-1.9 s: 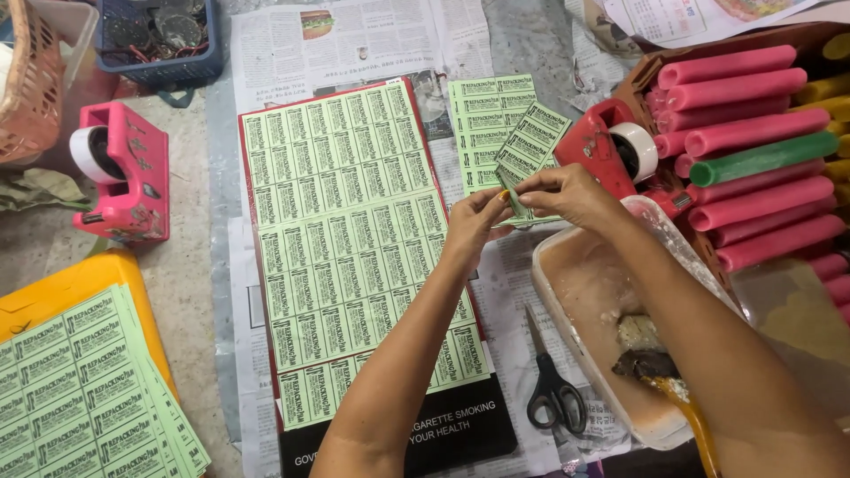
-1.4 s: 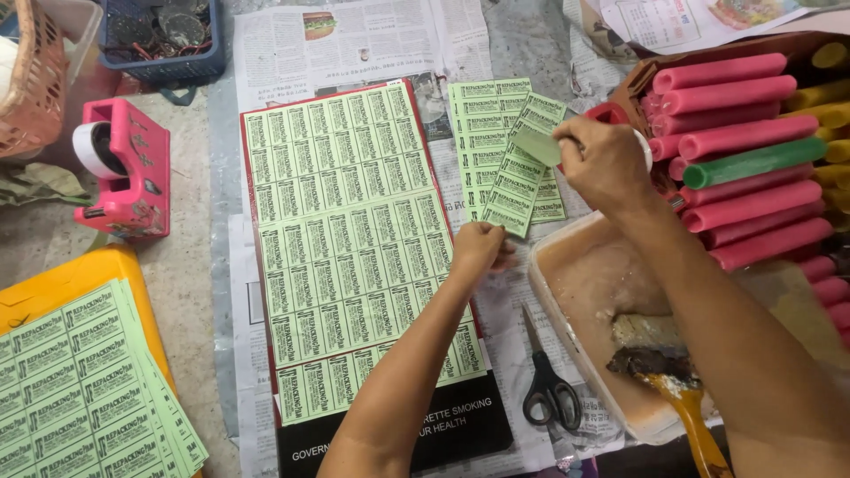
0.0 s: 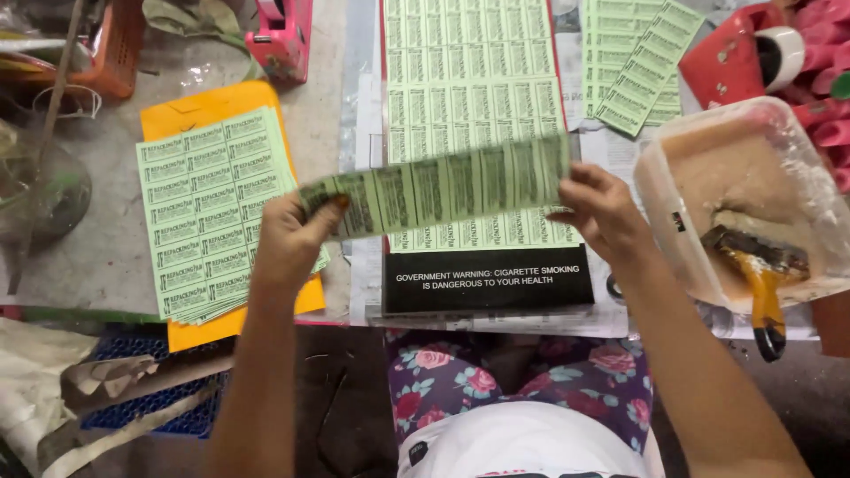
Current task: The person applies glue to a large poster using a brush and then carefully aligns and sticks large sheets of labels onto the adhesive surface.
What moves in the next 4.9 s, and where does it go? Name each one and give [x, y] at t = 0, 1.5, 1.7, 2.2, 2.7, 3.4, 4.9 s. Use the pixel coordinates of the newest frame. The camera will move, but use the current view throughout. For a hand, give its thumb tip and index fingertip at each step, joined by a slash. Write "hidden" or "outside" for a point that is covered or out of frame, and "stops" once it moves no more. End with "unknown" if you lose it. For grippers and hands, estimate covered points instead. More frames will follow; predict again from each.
green label strip: [436, 187] [486, 278] stops
left hand: [349, 201]/[354, 206] [397, 274]/[389, 274] [396, 273]/[390, 273] [408, 278]/[407, 272] [437, 302]/[434, 284] [424, 294]/[414, 275] [374, 329]/[382, 310]
right hand: [561, 182]/[559, 169] [575, 274]/[580, 262] [576, 273]/[580, 260] [571, 273]/[565, 259] [544, 299]/[541, 274] [537, 300]/[540, 277] [427, 319]/[409, 296]

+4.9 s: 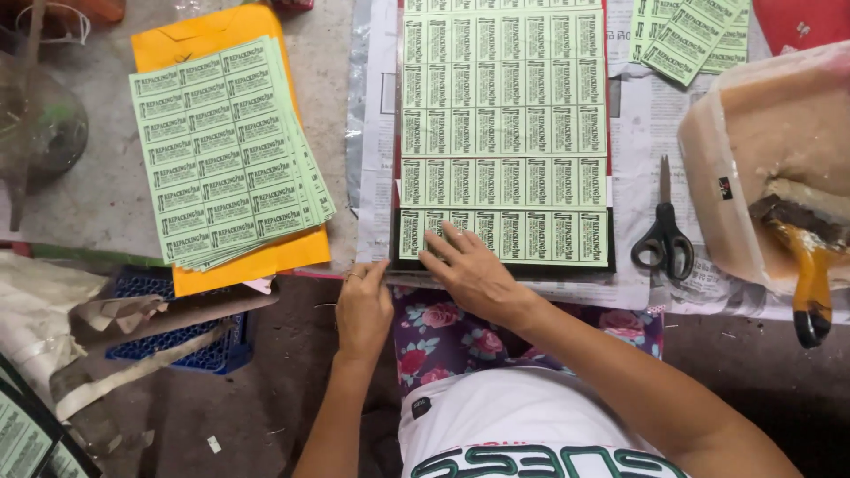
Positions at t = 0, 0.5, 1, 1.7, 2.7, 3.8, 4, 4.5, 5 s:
yellow-handled glue brush: [805, 236] [805, 236] [805, 236] [805, 236] [805, 236] [805, 236] [805, 236] [805, 236] [845, 214]
left hand: [381, 284]/[389, 264] [387, 285]/[394, 262] [389, 263]/[399, 254] [392, 235]/[404, 241] [429, 110]/[426, 98] unknown
right hand: [436, 277]/[418, 252] [416, 263]/[414, 255] [414, 264]/[412, 250] [416, 250]/[411, 228] [560, 281]/[545, 286] [381, 316]/[361, 291] [490, 290]/[469, 261] [822, 293]/outside outside

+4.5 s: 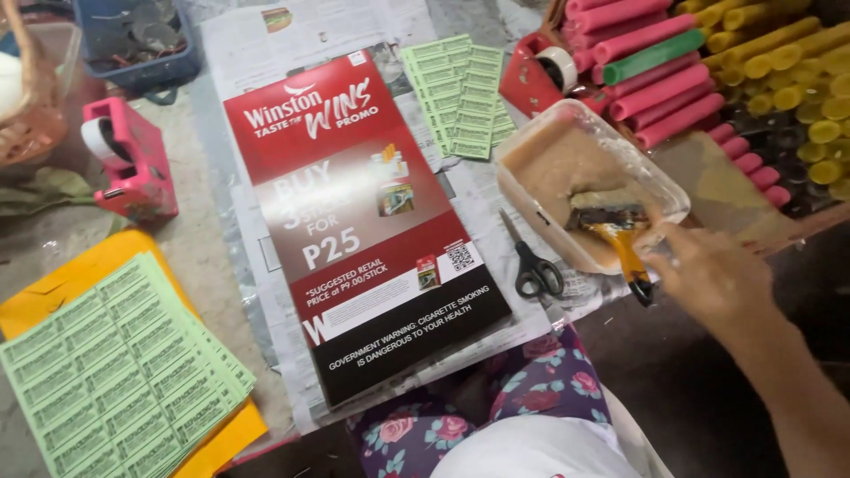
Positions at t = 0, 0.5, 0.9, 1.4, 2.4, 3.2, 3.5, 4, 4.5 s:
yellow-handled glue brush: [614, 226] [629, 201] [637, 189] [623, 192] [636, 190] [653, 198] [681, 201] [714, 200] [720, 171]
right hand: [646, 261]/[660, 214] [690, 225]/[687, 212] [727, 194]/[699, 188] [714, 204]/[702, 215] [701, 197]/[708, 204] [714, 215]/[699, 206] [749, 216]/[738, 198] [781, 192]/[791, 208] [793, 167]/[790, 173]

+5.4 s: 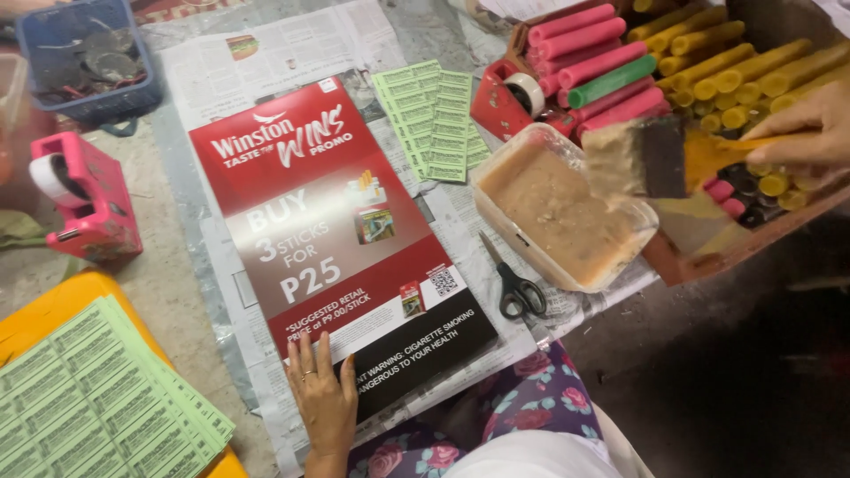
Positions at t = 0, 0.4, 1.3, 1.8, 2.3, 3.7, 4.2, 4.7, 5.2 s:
yellow-handled glue brush: [680, 157] [364, 135] [266, 157] [234, 149] [214, 142] [325, 104] [395, 212] [340, 138] [358, 279]
left hand: [350, 359]/[324, 333] [355, 342]/[327, 316] [333, 350]/[309, 321] [337, 349]/[308, 319] [336, 349]/[307, 320] [331, 354]/[304, 323] [329, 351]/[305, 320] [327, 348]/[306, 318] [323, 347]/[305, 328]
right hand: [747, 158]/[736, 145] [410, 145]/[404, 133] [299, 162]/[303, 158] [262, 156]/[274, 159] [234, 155]/[254, 169] [347, 119]/[354, 122] [435, 220]/[419, 204] [365, 158]/[370, 170] [406, 275]/[375, 260]

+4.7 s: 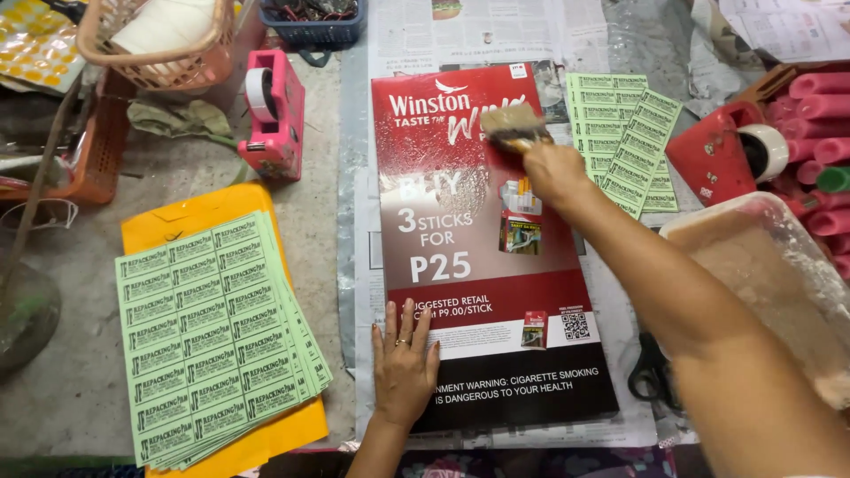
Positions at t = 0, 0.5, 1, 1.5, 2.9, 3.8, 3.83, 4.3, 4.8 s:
yellow-handled glue brush: [519, 137] [492, 291] [425, 253] [495, 182] [494, 338] [478, 340] [476, 330] [469, 383] [546, 375]
left hand: [436, 345]/[428, 309] [431, 342]/[422, 317] [460, 424]/[425, 369] [457, 430]/[425, 370] [437, 427]/[424, 399] [417, 427]/[399, 411] [418, 427]/[400, 411] [414, 427]/[400, 413] [407, 432]/[397, 409]
right hand: [538, 165]/[536, 178] [546, 308]/[518, 280] [467, 269]/[452, 241] [519, 211]/[513, 183] [560, 356]/[520, 321] [522, 356]/[514, 336] [517, 350]/[511, 333] [512, 395]/[512, 384] [599, 388]/[587, 374]

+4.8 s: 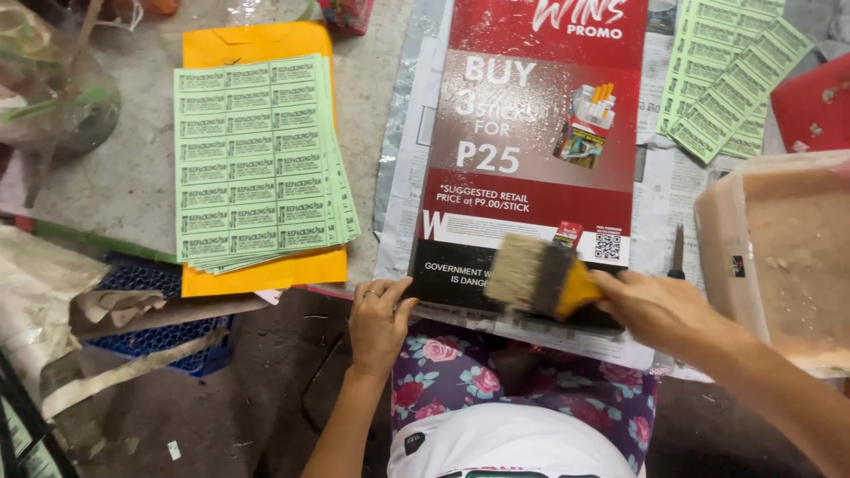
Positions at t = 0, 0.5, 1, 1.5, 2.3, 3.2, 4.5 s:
yellow-handled glue brush: [558, 283] [537, 232] [569, 186] [662, 283] [694, 235] [788, 294] [805, 274]
left hand: [413, 299]/[409, 277] [412, 301]/[408, 273] [411, 300]/[407, 273] [408, 299]/[405, 274] [404, 300]/[403, 276] [332, 243]/[318, 232] [292, 219]/[292, 223]
right hand: [608, 305]/[599, 291] [569, 270]/[560, 253] [591, 223]/[596, 216] [706, 274]/[697, 290] [766, 232]/[773, 213] [740, 332]/[730, 322] [641, 344]/[637, 301]

